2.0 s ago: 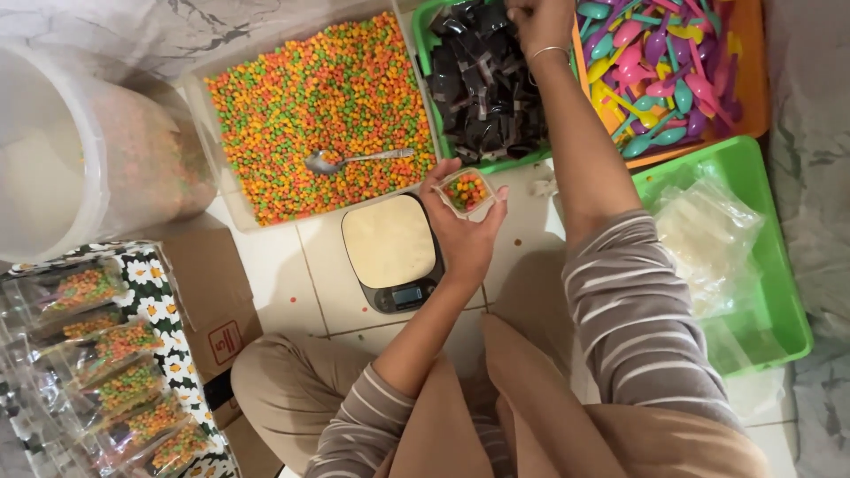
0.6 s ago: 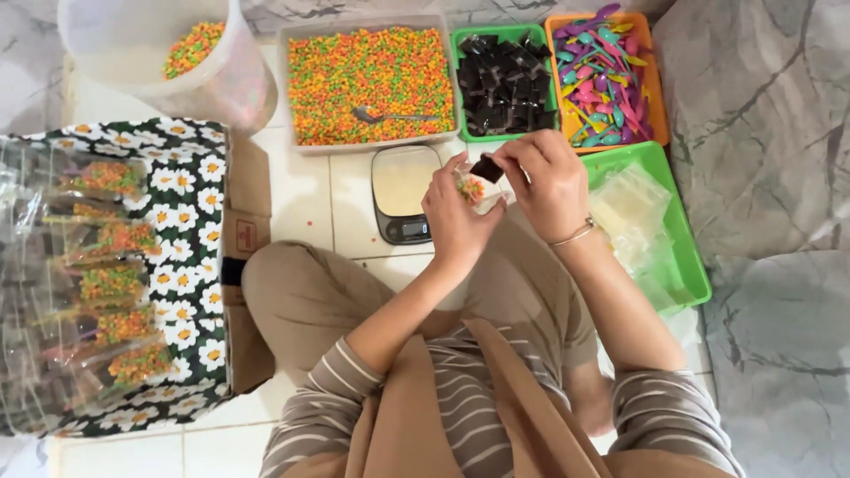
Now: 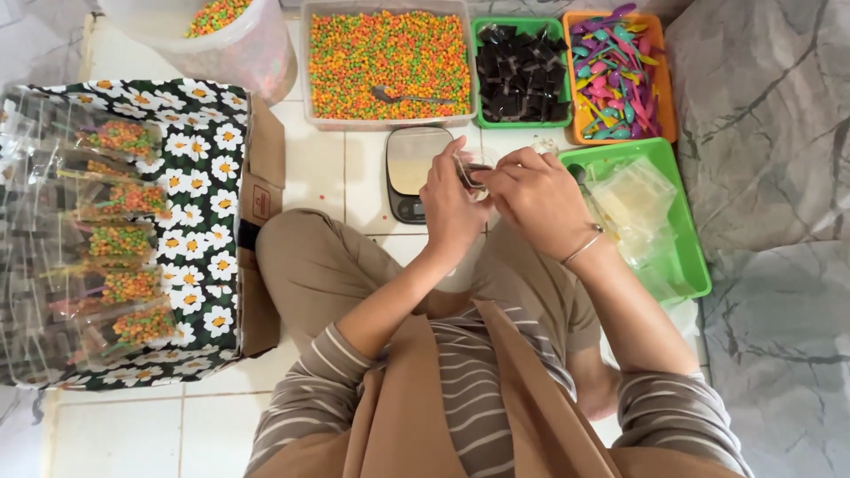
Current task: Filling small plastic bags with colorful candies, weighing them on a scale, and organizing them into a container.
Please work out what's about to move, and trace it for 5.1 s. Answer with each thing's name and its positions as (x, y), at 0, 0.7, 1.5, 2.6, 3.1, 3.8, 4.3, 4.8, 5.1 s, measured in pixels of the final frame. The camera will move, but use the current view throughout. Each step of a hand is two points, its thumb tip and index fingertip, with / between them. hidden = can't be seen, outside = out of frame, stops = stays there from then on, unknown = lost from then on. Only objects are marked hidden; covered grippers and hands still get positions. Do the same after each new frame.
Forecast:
clear plastic bag of candies with pink spoon: (470, 178) (484, 202) (460, 193) (463, 195) (459, 189) (378, 190) (111, 188) (89, 169) (109, 180)
small dark chocolate sachet: (474, 174) (469, 190) (467, 186) (459, 183) (459, 186) (386, 188) (116, 186) hidden hidden
left hand: (497, 193)/(463, 139) (480, 202)/(470, 184) (462, 180)/(457, 185) (458, 158)/(450, 151) (456, 172)/(453, 165) (378, 179)/(379, 173) (96, 195)/(96, 186) (87, 170)/(67, 156) (176, 211)/(171, 177)
right hand: (490, 187)/(486, 182) (487, 186)/(488, 183) (482, 187)/(483, 175) (472, 164)/(479, 152) (471, 175)/(469, 165) (424, 168)/(423, 160) (326, 300)/(328, 304) (332, 283)/(335, 293) (326, 280)/(332, 291)

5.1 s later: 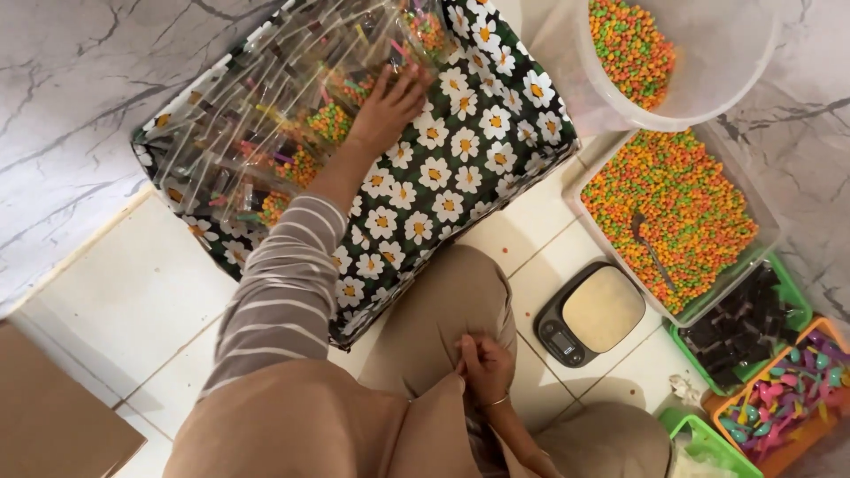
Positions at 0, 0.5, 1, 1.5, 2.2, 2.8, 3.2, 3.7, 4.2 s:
clear plastic bag of candies with pink spoon: (392, 60) (401, 75) stops
small clear plastic bag: hidden hidden hidden hidden outside outside outside outside (695, 470)
left hand: (397, 121)/(427, 94) (398, 117)/(425, 89) (477, 129)/(497, 96) (490, 253)/(496, 234) (491, 251)/(498, 244) outside outside outside outside/(679, 465)
right hand: (465, 339)/(459, 350) (468, 343)/(462, 352) (468, 345)/(468, 358) (654, 449)/(648, 452) outside outside outside outside (660, 470)/outside

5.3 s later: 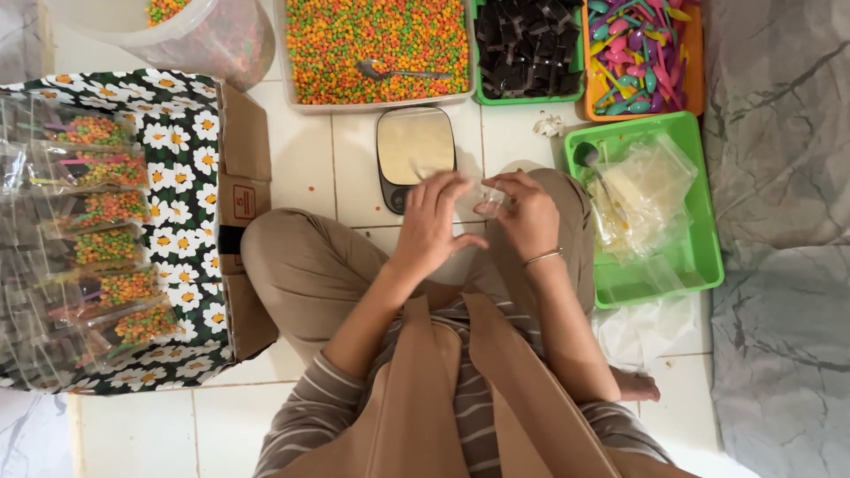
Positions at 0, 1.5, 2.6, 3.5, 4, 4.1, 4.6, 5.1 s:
small clear plastic bag: (483, 202) (586, 134) (597, 117) (584, 155) (542, 165) (526, 169) (433, 169) (328, 157)
small teal plastic spoon: hidden hidden (655, 82) (592, 143) (532, 155) (516, 162) (424, 166) (325, 171)
left hand: (497, 245)/(472, 177) (581, 148)/(585, 85) (603, 136)/(596, 69) (603, 177)/(597, 95) (562, 185)/(550, 112) (545, 191)/(532, 120) (467, 182)/(435, 131) (364, 164)/(307, 129)
right hand: (477, 210)/(485, 188) (637, 122)/(637, 128) (690, 90)/(688, 73) (585, 147)/(594, 135) (547, 170)/(553, 146) (531, 175)/(537, 154) (507, 154)/(516, 150) (515, 153)/(516, 168)

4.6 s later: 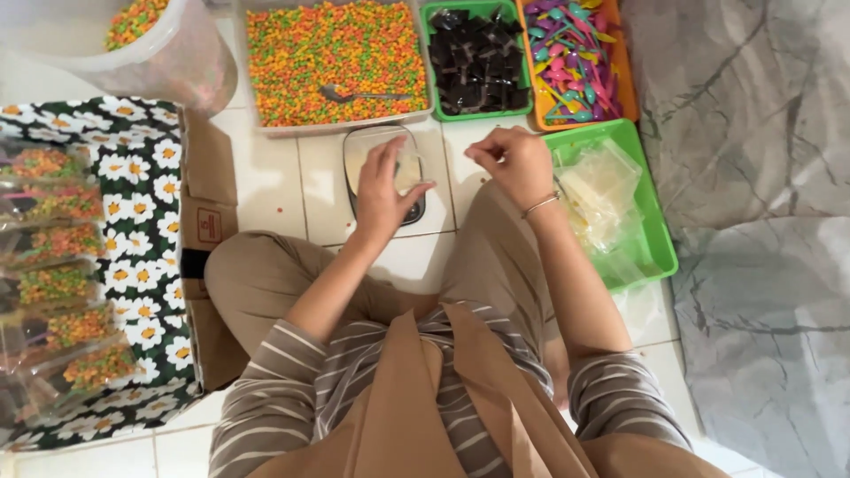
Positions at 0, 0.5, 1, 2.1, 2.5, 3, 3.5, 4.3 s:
small clear plastic bag: (405, 173) (302, 171) (296, 154) (277, 142) (272, 144) (289, 133) (319, 86) (267, 70)
small teal plastic spoon: (397, 170) (299, 184) (295, 166) (276, 147) (271, 149) hidden hidden hidden
metal spoon: (357, 96) (357, 96) (361, 110) (322, 61) (304, 115) (333, 93) (337, 38) (352, 103)
left hand: (437, 184)/(405, 136) (338, 176)/(281, 145) (330, 155)/(273, 135) (307, 138)/(248, 123) (302, 139)/(243, 126) (319, 132)/(259, 111) (349, 93)/(290, 65) (286, 75)/(256, 50)
right hand: (472, 157)/(479, 153) (478, 163)/(480, 178) (412, 121)/(412, 119) (373, 75)/(370, 69) (342, 113)/(334, 114) (376, 87)/(370, 91) (391, 39)/(382, 41) (388, 109)/(378, 106)

